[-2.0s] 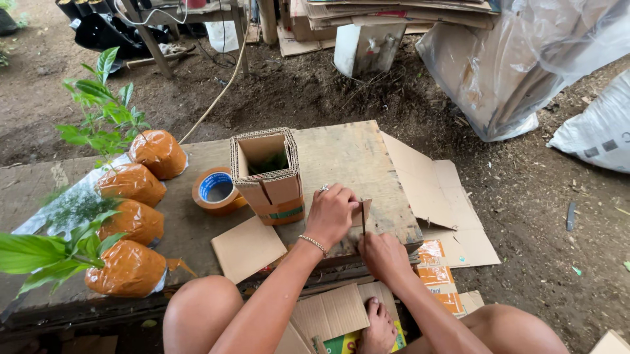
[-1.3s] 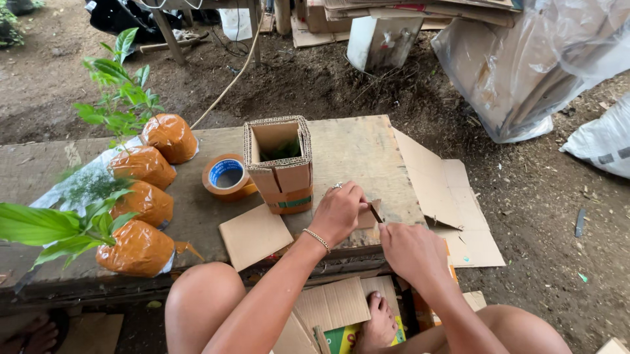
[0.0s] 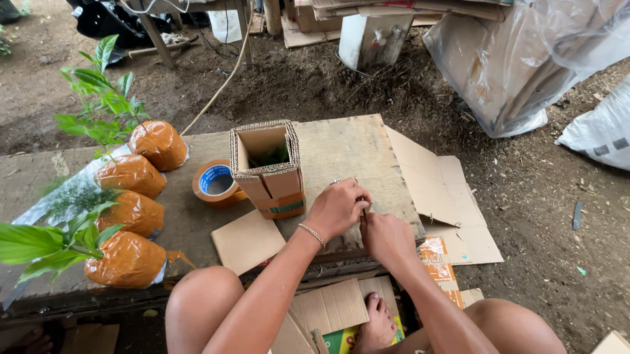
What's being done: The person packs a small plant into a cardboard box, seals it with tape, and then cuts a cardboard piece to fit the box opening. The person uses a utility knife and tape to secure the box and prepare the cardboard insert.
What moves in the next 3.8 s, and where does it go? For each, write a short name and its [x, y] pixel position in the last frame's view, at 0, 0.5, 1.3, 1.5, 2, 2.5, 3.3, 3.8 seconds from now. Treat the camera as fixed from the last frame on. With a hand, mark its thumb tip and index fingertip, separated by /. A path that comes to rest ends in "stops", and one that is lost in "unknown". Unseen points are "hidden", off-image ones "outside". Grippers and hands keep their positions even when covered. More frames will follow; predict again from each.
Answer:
square cardboard lid piece: [362, 212] [365, 211] [364, 214] [364, 213] [363, 207] stops
utility knife blade: [364, 211] [362, 203] [360, 217] [360, 217] [361, 201] [363, 192] [363, 213] [367, 210]
left hand: [364, 205]/[365, 203] [367, 201]/[368, 203] [364, 207]/[365, 208] [363, 207]/[363, 208] [362, 202]/[364, 199] [346, 202]/[347, 204] [348, 197]/[345, 195] [351, 199]/[347, 200]
right hand: [364, 221]/[371, 231] [364, 227]/[370, 236] [359, 232]/[367, 244] [360, 233]/[369, 244] [360, 219]/[366, 231] [360, 210]/[367, 227] [365, 235]/[369, 244] [372, 221]/[381, 236]

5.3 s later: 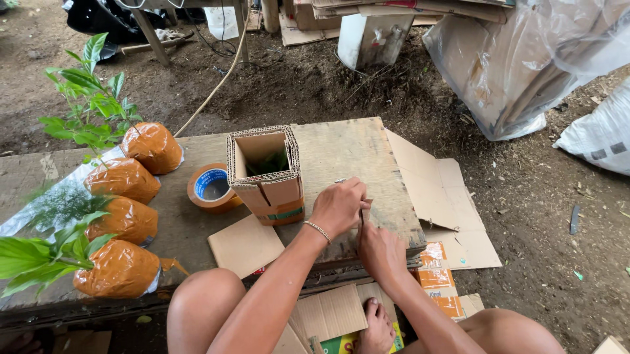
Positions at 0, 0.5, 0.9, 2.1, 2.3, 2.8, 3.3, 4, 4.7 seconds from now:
tall cardboard box: [267, 176] [267, 176] [267, 176] [267, 176] [267, 176] [267, 176] [267, 176] [272, 211] [265, 205]
square cardboard lid piece: [365, 206] [363, 211] [364, 216] [366, 221] [351, 235] [325, 270] [314, 165] [293, 201] [303, 193]
utility knife blade: [361, 216] [363, 232] [365, 235] [369, 254] [369, 247] [365, 222] hidden hidden hidden
left hand: [367, 205]/[358, 202] [366, 206]/[357, 201] [363, 212]/[361, 213] [359, 212]/[355, 212] [361, 217]/[350, 219] [344, 227]/[350, 225] [209, 162]/[180, 126] [296, 249]/[241, 167] [298, 230]/[222, 161]
right hand: [363, 229]/[368, 239] [365, 248]/[376, 263] [368, 247]/[379, 259] [375, 275]/[387, 284] [380, 276]/[392, 286] [373, 204]/[381, 209] [328, 166]/[347, 134] [301, 182]/[308, 161] [331, 168]/[332, 164]

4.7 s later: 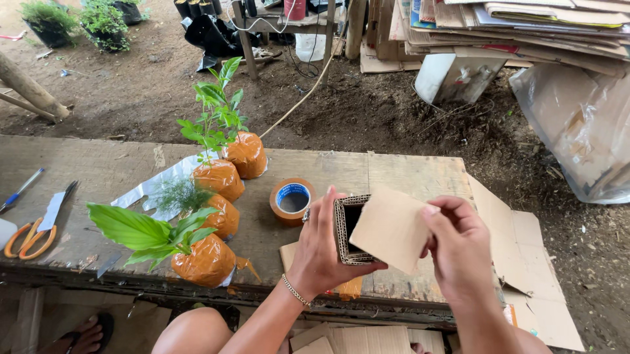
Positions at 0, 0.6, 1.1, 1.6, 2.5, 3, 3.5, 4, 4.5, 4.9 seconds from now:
tall cardboard box: [354, 234] [363, 234] [368, 238] [371, 229] [378, 241] [401, 242] [395, 236] [391, 231] stops
square cardboard lid piece: [392, 229] [381, 224] [373, 232] [373, 221] [382, 215] [410, 211] [407, 208] [396, 219] [401, 210] [418, 209]
left hand: [384, 267]/[330, 187] [381, 263]/[368, 205] [370, 270]/[353, 196] [370, 258]/[363, 196] [386, 261]/[359, 173] [386, 270]/[364, 194] [400, 268]/[368, 178] [385, 268]/[377, 179] [381, 266]/[363, 171] [381, 265]/[363, 171]
right hand: [428, 210]/[428, 205] [400, 258]/[407, 224] [381, 279]/[377, 225] [382, 266]/[377, 215] [396, 255]/[392, 206] [435, 222]/[425, 206] [414, 224]/[426, 183] [392, 258]/[407, 206] [390, 256]/[399, 196] [422, 232]/[418, 210]

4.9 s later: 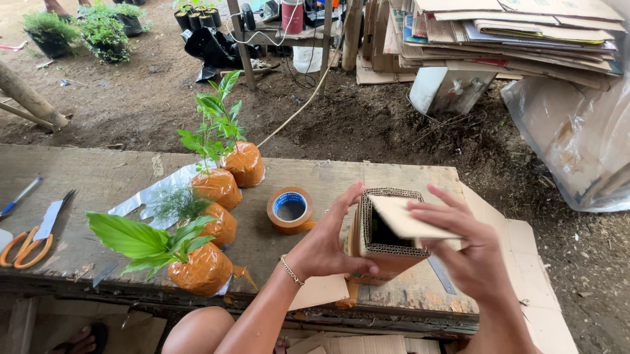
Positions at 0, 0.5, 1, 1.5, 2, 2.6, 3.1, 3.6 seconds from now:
tall cardboard box: [388, 238] [386, 248] [380, 246] [357, 273] hidden hidden hidden hidden
square cardboard lid piece: [411, 218] [394, 221] [397, 225] [362, 233] hidden hidden hidden hidden
left hand: [376, 274]/[358, 180] [375, 282]/[358, 189] [373, 272]/[358, 186] [327, 212]/[316, 190] outside outside outside outside
right hand: [416, 240]/[412, 219] [386, 217]/[388, 182] [386, 265]/[382, 203] [358, 208]/[359, 202] outside/[157, 347] outside [8, 326]/[33, 312] outside

